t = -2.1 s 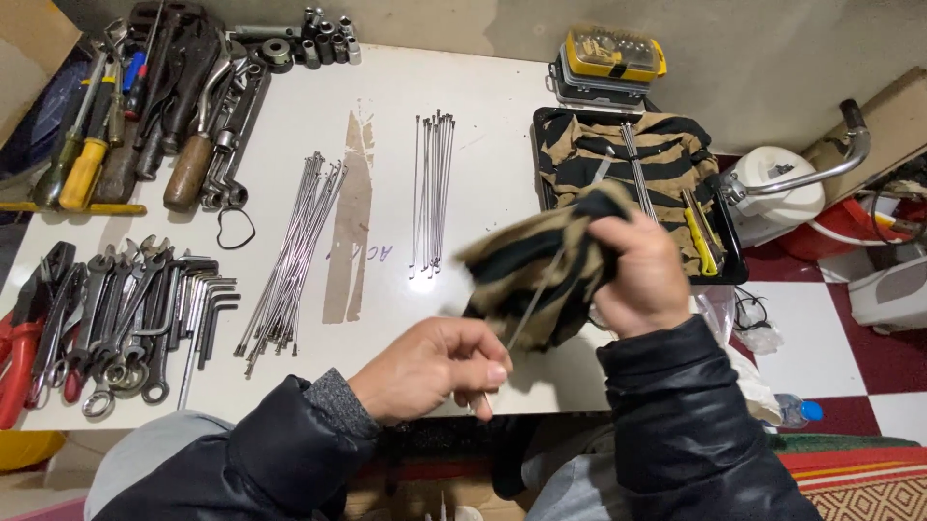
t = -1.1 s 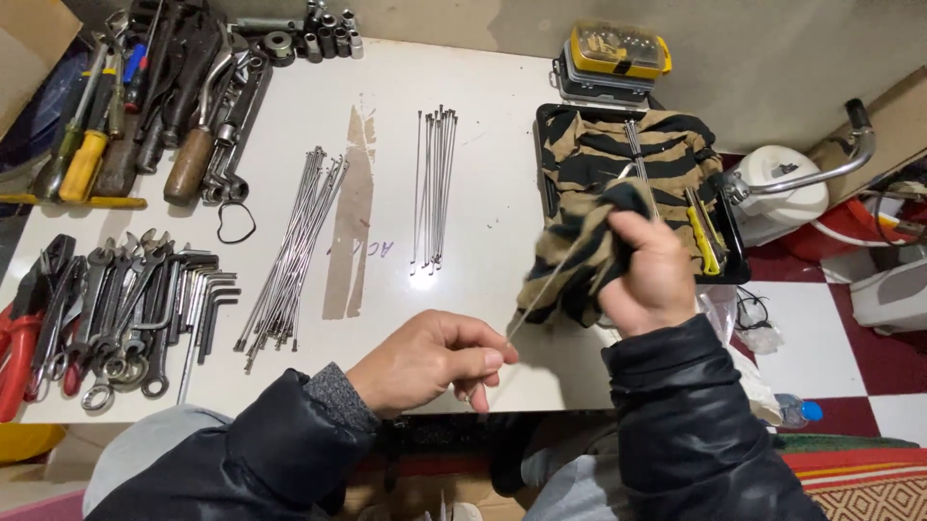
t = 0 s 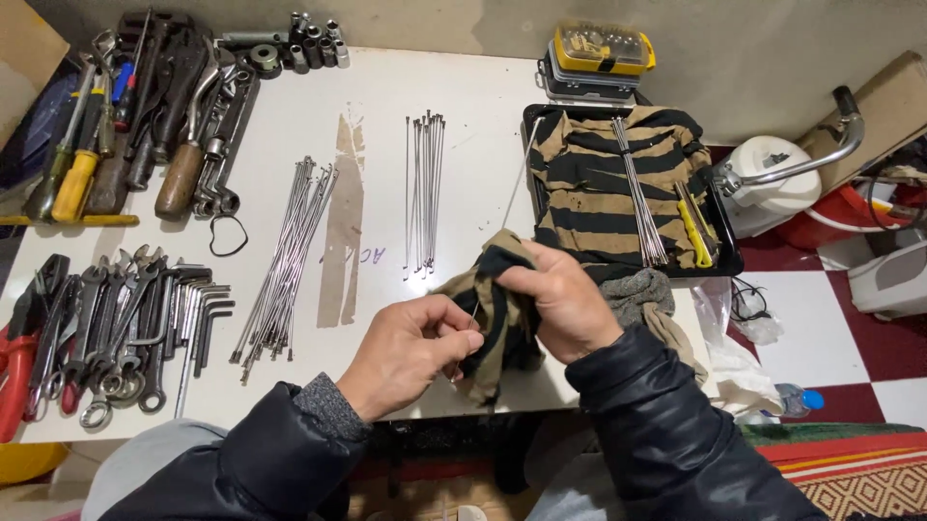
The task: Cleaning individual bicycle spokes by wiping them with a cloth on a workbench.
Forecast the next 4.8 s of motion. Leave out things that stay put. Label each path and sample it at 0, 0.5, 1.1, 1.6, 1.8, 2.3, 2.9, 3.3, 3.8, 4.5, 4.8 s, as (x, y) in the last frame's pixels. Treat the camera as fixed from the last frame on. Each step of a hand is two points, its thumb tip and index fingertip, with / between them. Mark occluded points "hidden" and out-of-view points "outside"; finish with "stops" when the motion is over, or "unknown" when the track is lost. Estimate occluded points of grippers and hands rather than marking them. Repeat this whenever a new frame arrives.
black and tan striped wiping cloth: (495, 307) (560, 256) (555, 249) (500, 280) (494, 285) (528, 271) (489, 357) (511, 271) (539, 252) (557, 243) (501, 274)
thin metal bicycle spoke: (497, 246) (537, 267) (534, 287) (515, 234) (516, 252) (519, 269) (529, 366) (507, 217) (539, 253) (527, 272) (504, 252)
left hand: (474, 339)/(474, 332) (489, 354)/(496, 361) (488, 367)/(506, 373) (481, 337)/(486, 333) (486, 342)/(487, 340) (496, 355)/(488, 367) (447, 275)/(444, 269) (432, 283)/(446, 280) (467, 316)/(481, 321) (477, 331)/(486, 328) (469, 311)/(487, 309)
right hand: (496, 279)/(486, 256) (580, 217)/(572, 203) (584, 209)/(584, 196) (506, 253)/(501, 234) (523, 250)/(517, 233) (534, 240)/(534, 229) (485, 317)/(468, 299) (549, 228)/(538, 208) (597, 203)/(586, 187) (591, 205)/(584, 187) (514, 258)/(509, 239)

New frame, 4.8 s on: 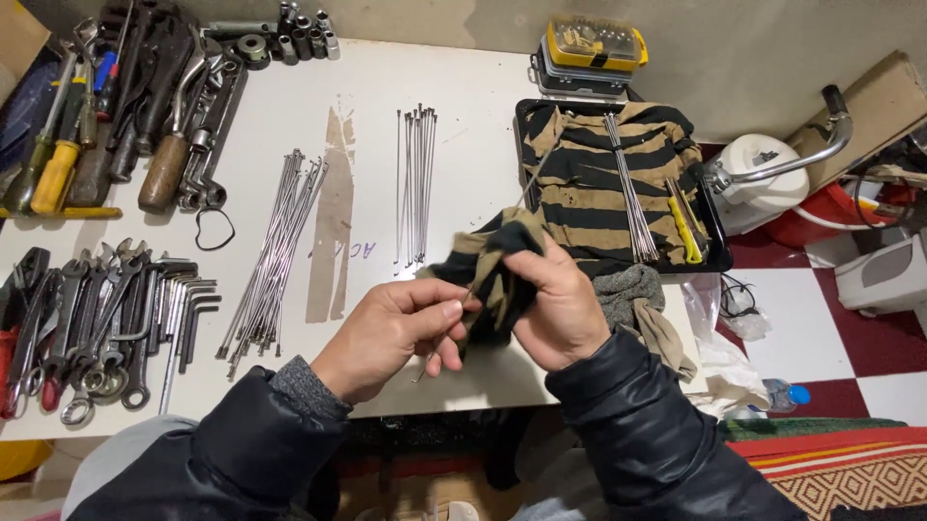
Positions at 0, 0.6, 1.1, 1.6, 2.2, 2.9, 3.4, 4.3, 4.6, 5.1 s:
black and tan striped wiping cloth: (492, 271) (579, 235) (485, 281) (542, 254) (554, 239) (489, 271) (485, 289) (506, 276) (475, 298) (546, 247)
thin metal bicycle spoke: (495, 249) (526, 268) (510, 229) (515, 261) (526, 274) (506, 246) (500, 243) (505, 250) (496, 238) (516, 261)
left hand: (460, 307)/(478, 306) (465, 336)/(480, 327) (453, 308)/(471, 306) (462, 327)/(471, 321) (463, 344)/(482, 352) (459, 328)/(458, 319) (451, 315)/(448, 310) (464, 334)/(463, 326) (456, 322)/(453, 313) (462, 333)/(475, 331)
right hand: (506, 255)/(500, 235) (606, 195)/(607, 170) (506, 253)/(501, 223) (547, 218)/(546, 191) (588, 195)/(590, 174) (523, 236)/(524, 211) (481, 258)/(483, 234) (509, 243)/(508, 219) (480, 274)/(479, 246) (563, 211)/(569, 197)

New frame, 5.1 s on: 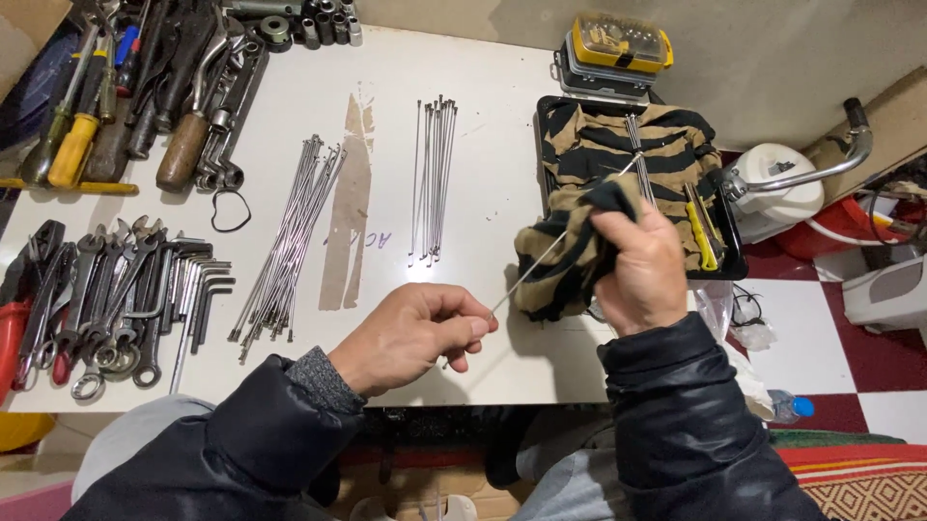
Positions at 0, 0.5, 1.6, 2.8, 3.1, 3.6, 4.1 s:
black and tan striped wiping cloth: (572, 246) (515, 271) (568, 247) (576, 244) (579, 240) (569, 248) (557, 243)
thin metal bicycle spoke: (542, 258) (534, 240) (536, 276) (556, 295) (553, 298) (531, 311) (531, 320)
left hand: (483, 327)/(495, 326) (486, 314)/(497, 314) (485, 343)/(485, 344) (509, 383)/(489, 381) (508, 386)/(523, 386) (514, 378)/(487, 378) (513, 375)/(518, 387)
right hand: (591, 210)/(599, 196) (540, 243)/(543, 223) (606, 207)/(616, 187) (638, 200)/(631, 167) (633, 199)/(621, 166) (614, 203)/(607, 180) (615, 200)/(595, 174)

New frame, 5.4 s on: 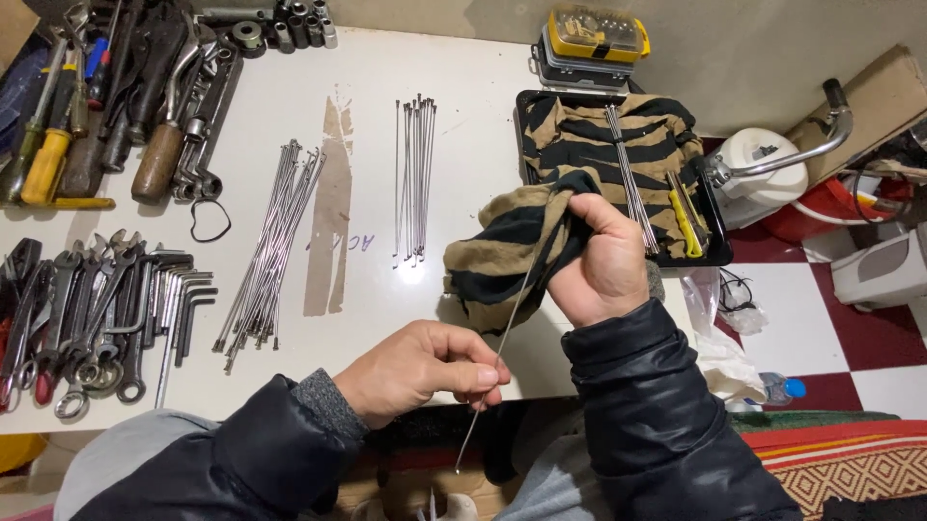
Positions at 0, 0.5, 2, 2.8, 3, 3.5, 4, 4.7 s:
left hand: (498, 381)/(502, 385) (501, 377)/(485, 378) (495, 364)/(493, 359) (505, 376)/(471, 375) (498, 367)/(482, 371) (500, 375)/(475, 379) (497, 366)/(504, 374) (497, 379)/(499, 392)
right hand: (568, 200)/(553, 187) (568, 199)/(553, 186) (560, 208)/(549, 193) (550, 208)/(534, 202) (553, 206)/(540, 195) (561, 205)/(548, 191) (566, 204)/(546, 186) (563, 206)/(549, 194)

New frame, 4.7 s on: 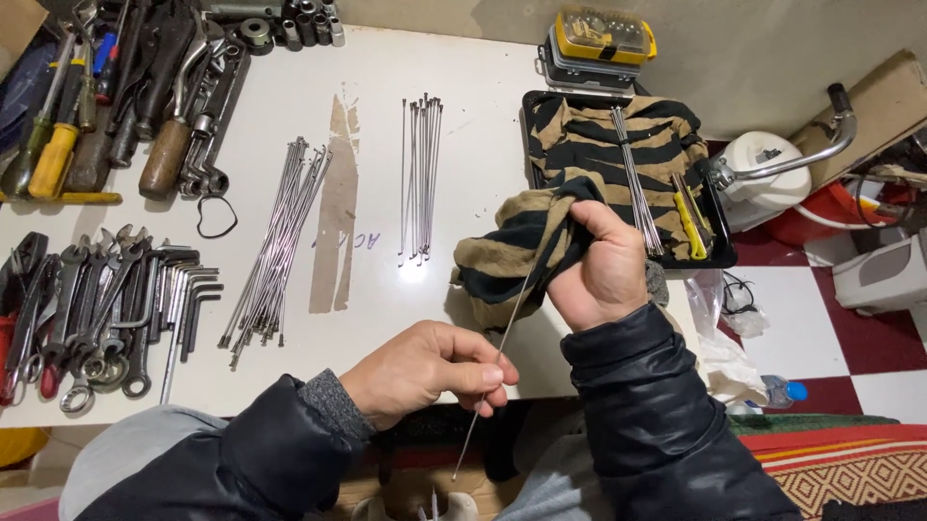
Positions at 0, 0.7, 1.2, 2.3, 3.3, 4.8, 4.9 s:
black and tan striped wiping cloth: (521, 249) (524, 252) (519, 255) (452, 264) (443, 275) (559, 211) (560, 214)
thin metal bicycle spoke: (504, 340) (509, 336) (504, 329) (461, 253) (468, 219) (522, 249) (511, 248)
left hand: (505, 378)/(506, 390) (502, 368)/(508, 372) (502, 367)/(491, 371) (454, 305)/(472, 318) (439, 299)/(441, 303) (468, 323)/(475, 333) (463, 316)/(465, 323)
right hand: (572, 206)/(558, 194) (571, 209)/(553, 191) (564, 207)/(554, 202) (468, 250)/(450, 237) (451, 263)/(449, 255) (589, 176)/(585, 150) (579, 179)/(586, 169)

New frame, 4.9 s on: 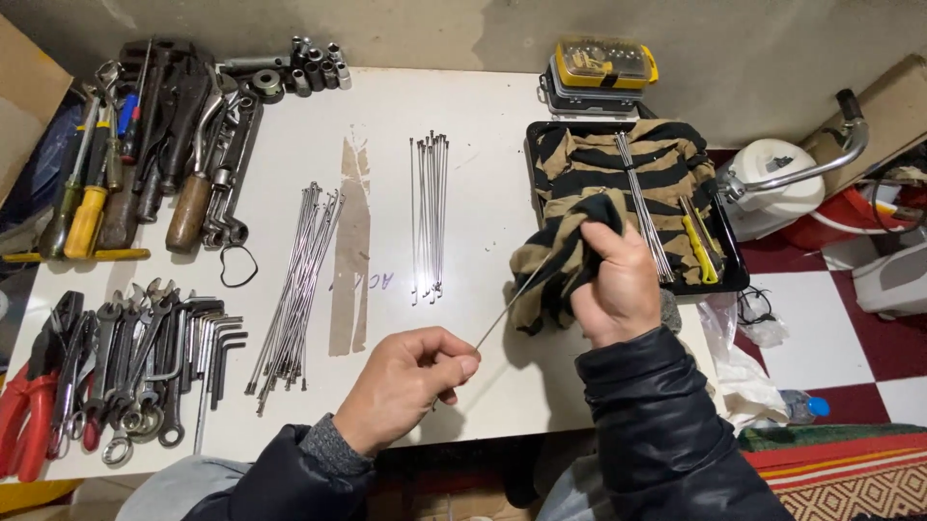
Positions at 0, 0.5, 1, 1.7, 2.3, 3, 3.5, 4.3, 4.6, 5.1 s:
black and tan striped wiping cloth: (565, 258) (471, 304) (558, 259) (518, 272) (471, 309) (542, 264) (479, 295) (512, 277) (504, 285) (568, 246)
thin metal bicycle spoke: (519, 294) (490, 258) (519, 295) (512, 294) (475, 272) (515, 290) (493, 267) (502, 275) (505, 267) (526, 286)
left hand: (475, 362)/(478, 367) (459, 336)/(461, 333) (475, 371)/(480, 377) (477, 371)/(485, 374) (458, 339)/(448, 339) (476, 367)/(487, 371) (467, 347)/(457, 352) (459, 342)/(476, 349) (463, 353)/(470, 336) (462, 366)/(477, 358)
right hand: (582, 223)/(589, 214) (476, 291)/(472, 275) (570, 224)/(582, 212) (543, 242)/(543, 215) (466, 296)/(459, 283) (556, 231)/(560, 212) (496, 271)/(491, 260) (530, 242)/(529, 225) (523, 248)/(523, 237) (609, 205)/(610, 195)

